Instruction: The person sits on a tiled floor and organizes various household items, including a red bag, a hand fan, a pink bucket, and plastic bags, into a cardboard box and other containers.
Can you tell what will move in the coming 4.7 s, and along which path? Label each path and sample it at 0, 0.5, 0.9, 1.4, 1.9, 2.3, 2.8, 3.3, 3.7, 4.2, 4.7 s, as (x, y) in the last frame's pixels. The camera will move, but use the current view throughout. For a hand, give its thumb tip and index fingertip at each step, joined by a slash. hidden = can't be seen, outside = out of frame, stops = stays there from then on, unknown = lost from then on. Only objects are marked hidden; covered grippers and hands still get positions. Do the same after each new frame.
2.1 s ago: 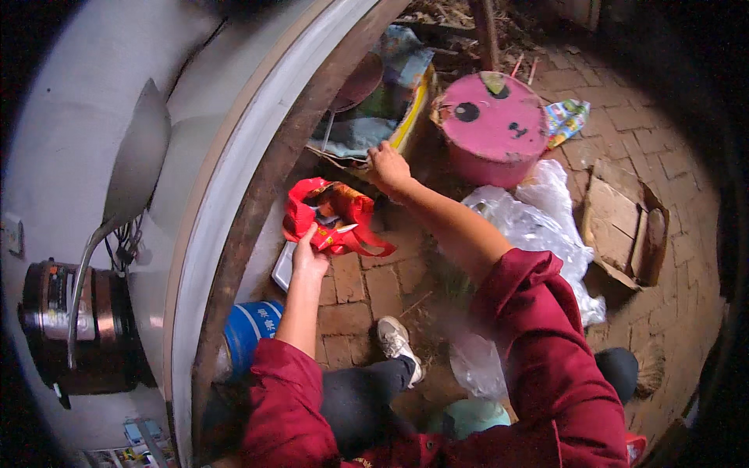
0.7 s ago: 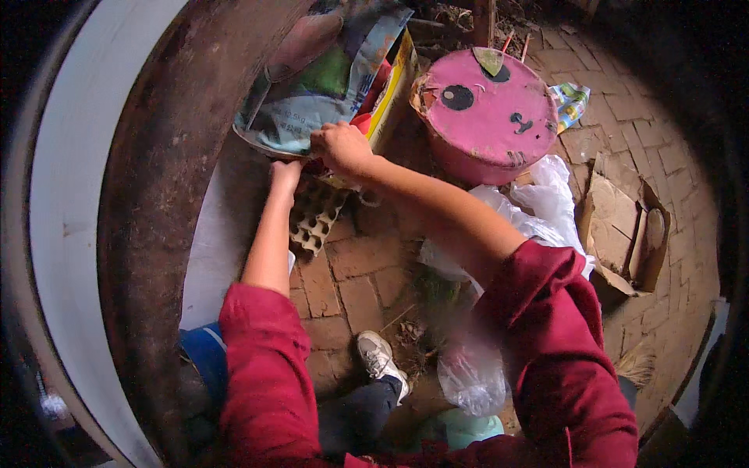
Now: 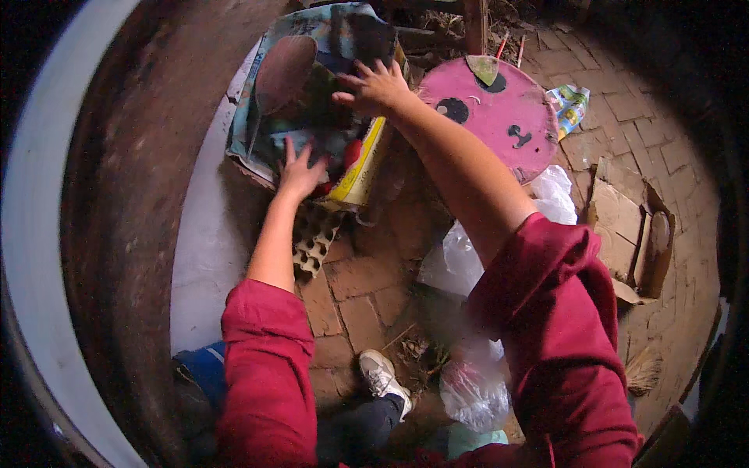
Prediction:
red fabric bag: (349, 157) (328, 182) (340, 165) (352, 152) stops
pink bucket-shaped stool with animal face: (491, 117) (491, 117) (491, 117) (491, 117) (489, 128) (468, 125) (526, 109) (520, 113) (563, 126) (454, 100) (418, 77)
left hand: (326, 157)/(309, 136) (333, 159)/(320, 140) (337, 151)/(317, 136) (373, 193)/(365, 189) (426, 144)/(423, 151) (394, 149)/(408, 154) (449, 186)/(462, 180) (439, 165)/(449, 151) (396, 152)/(410, 140) (240, 171)/(260, 149) (217, 141)/(233, 123)
right hand: (335, 99)/(339, 71) (349, 103)/(360, 93) (407, 191)/(408, 183) (523, 190)/(526, 192) (535, 133)/(536, 148) (518, 121)/(518, 129) (475, 151)/(479, 149) (523, 108)/(522, 104) (616, 123)/(613, 133) (595, 99)/(572, 92) (550, 65)/(549, 91)

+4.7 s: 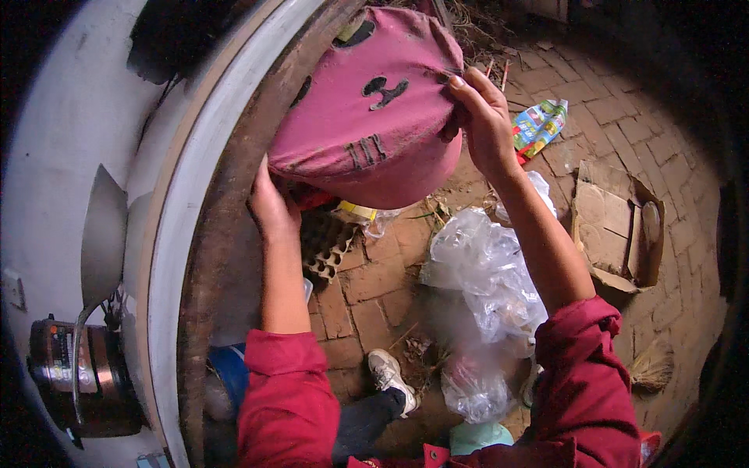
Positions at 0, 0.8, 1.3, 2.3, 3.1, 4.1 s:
pink bucket-shaped stool with animal face: (369, 111) (394, 134) (414, 106) (403, 149) (407, 165) (333, 141)
left hand: (255, 155)/(265, 145) (305, 145)/(310, 138) (314, 86)/(324, 76) (309, 128)/(318, 117) (315, 170)/(310, 153) (279, 181)/(297, 164)
right hand: (452, 84)/(456, 102) (469, 136)/(457, 146) (516, 111)/(499, 114) (476, 158)/(454, 169) (482, 170)/(459, 170) (350, 171)/(366, 84)

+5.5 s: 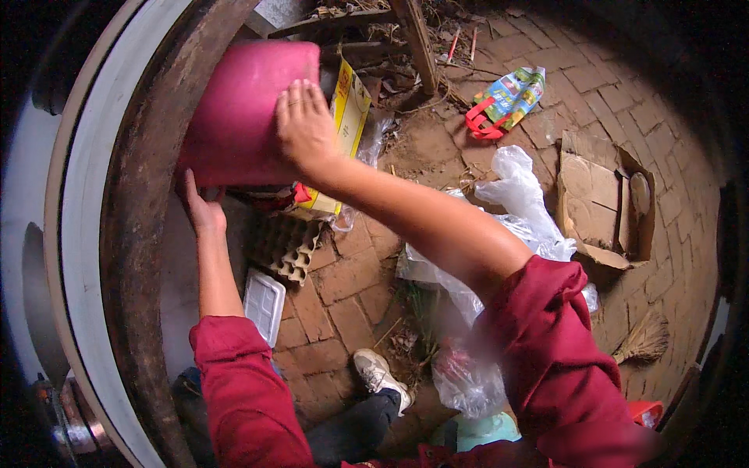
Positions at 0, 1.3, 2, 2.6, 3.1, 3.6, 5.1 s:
pink bucket-shaped stool with animal face: (248, 115) (367, 84) (250, 123) (258, 120) stops
left hand: (184, 174)/(187, 167) (285, 126)/(282, 156) (183, 159)/(183, 153) (207, 160)/(210, 166) (351, 278)/(351, 271) (381, 331)/(376, 322) (311, 166)/(304, 169)
right hand: (285, 127)/(289, 90) (427, 119)/(403, 118) (277, 64)/(279, 56) (397, 254)/(402, 251) (523, 346)/(526, 323) (486, 426)/(480, 411) (505, 438)/(487, 414)

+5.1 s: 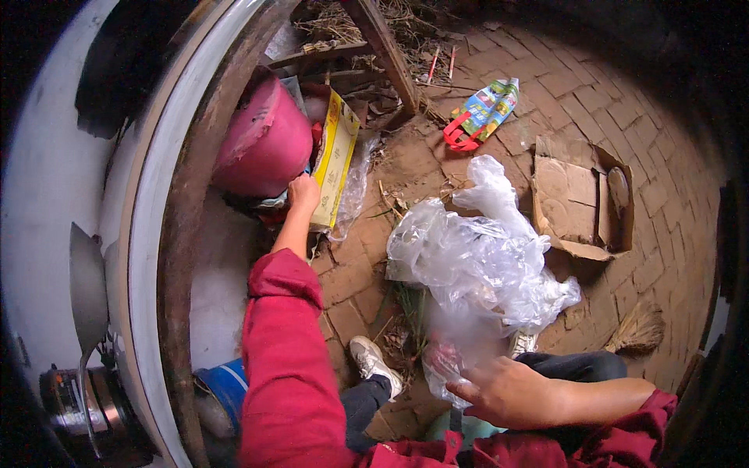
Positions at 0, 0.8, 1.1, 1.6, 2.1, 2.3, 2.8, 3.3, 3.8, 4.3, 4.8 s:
pink bucket-shaped stool with animal face: (264, 140) (269, 130) (267, 129) (265, 133) (257, 136) (246, 139) (271, 125) (246, 140) (254, 138) (267, 138) (267, 137)
light blue printed bag: (293, 99) (293, 99) (297, 92) (300, 97) (294, 98) (281, 100) (315, 93) (297, 100) (319, 87) stops
left hand: (312, 181)/(306, 184) (324, 153)/(306, 162) (313, 152)/(302, 158) (330, 129)/(333, 131) (321, 121)/(321, 126) (311, 126)/(307, 129) (335, 129)/(315, 117) (309, 131)/(293, 129) (347, 117)/(351, 105) (258, 161)/(222, 155) (255, 140)/(223, 137)
right hand: (476, 408)/(457, 383) (244, 190)/(230, 148) (246, 189)/(230, 148) (251, 192)/(228, 167) (238, 194)/(219, 176) (238, 202)/(216, 177) (248, 160)/(249, 132) (259, 176)/(256, 116) (279, 138)/(280, 114) (301, 136)/(327, 104) (313, 163)/(324, 143)

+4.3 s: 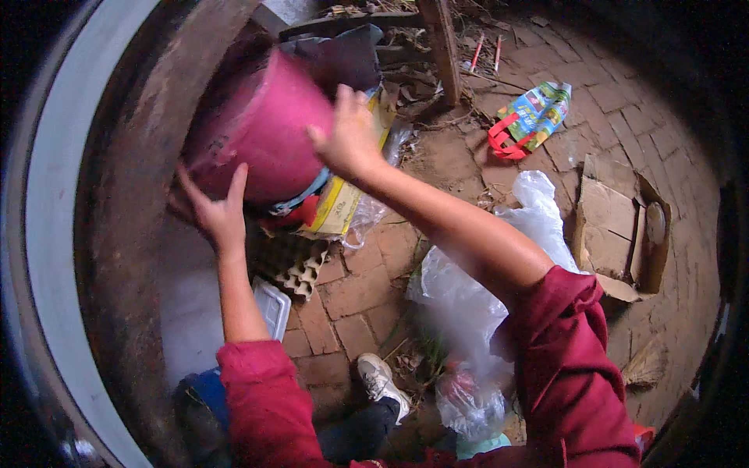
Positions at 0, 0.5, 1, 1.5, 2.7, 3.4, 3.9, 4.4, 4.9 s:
pink bucket-shaped stool with animal face: (260, 131) (259, 130) (261, 155) stops
red basket with plastic bags: (644, 439) (644, 439) (644, 439) (644, 439) (616, 463) (629, 455) (604, 463) stops
left hand: (246, 167)/(195, 160) (243, 135)/(201, 130) (293, 244)/(242, 215) (402, 387)/(395, 351) (448, 386)/(449, 366) (510, 412)/(501, 391) (510, 419)/(502, 398) (286, 442)/(263, 423) (280, 344)/(263, 334)
right hand: (306, 131)/(343, 89) (320, 165)/(334, 138) (496, 359)/(491, 333) (624, 392)/(631, 362) (605, 450)/(605, 450) (641, 421)/(645, 421) (691, 338)/(697, 318) (546, 444)/(553, 424) (563, 424)/(570, 396)

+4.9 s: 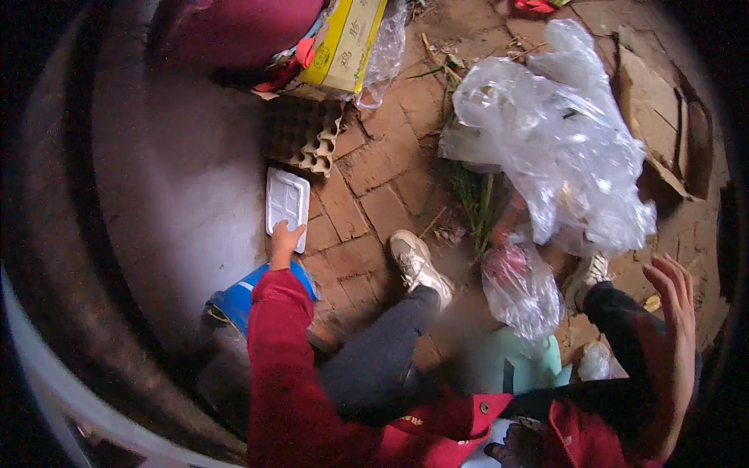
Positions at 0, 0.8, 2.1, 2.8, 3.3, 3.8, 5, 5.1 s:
red basket with plastic bags: (639, 393) (639, 393) (639, 393) (639, 393) (643, 410) (640, 386) (691, 376) hidden
left hand: (300, 233)/(281, 226) (314, 219)/(301, 215) (356, 212)/(344, 205) (533, 230)/(510, 201) (506, 258)/(495, 246) (499, 278)/(488, 268) (547, 254)/(534, 240) (543, 262)/(536, 249)
right hand: (641, 312)/(651, 267) (609, 271)/(625, 228) (627, 379)/(643, 327) unknown

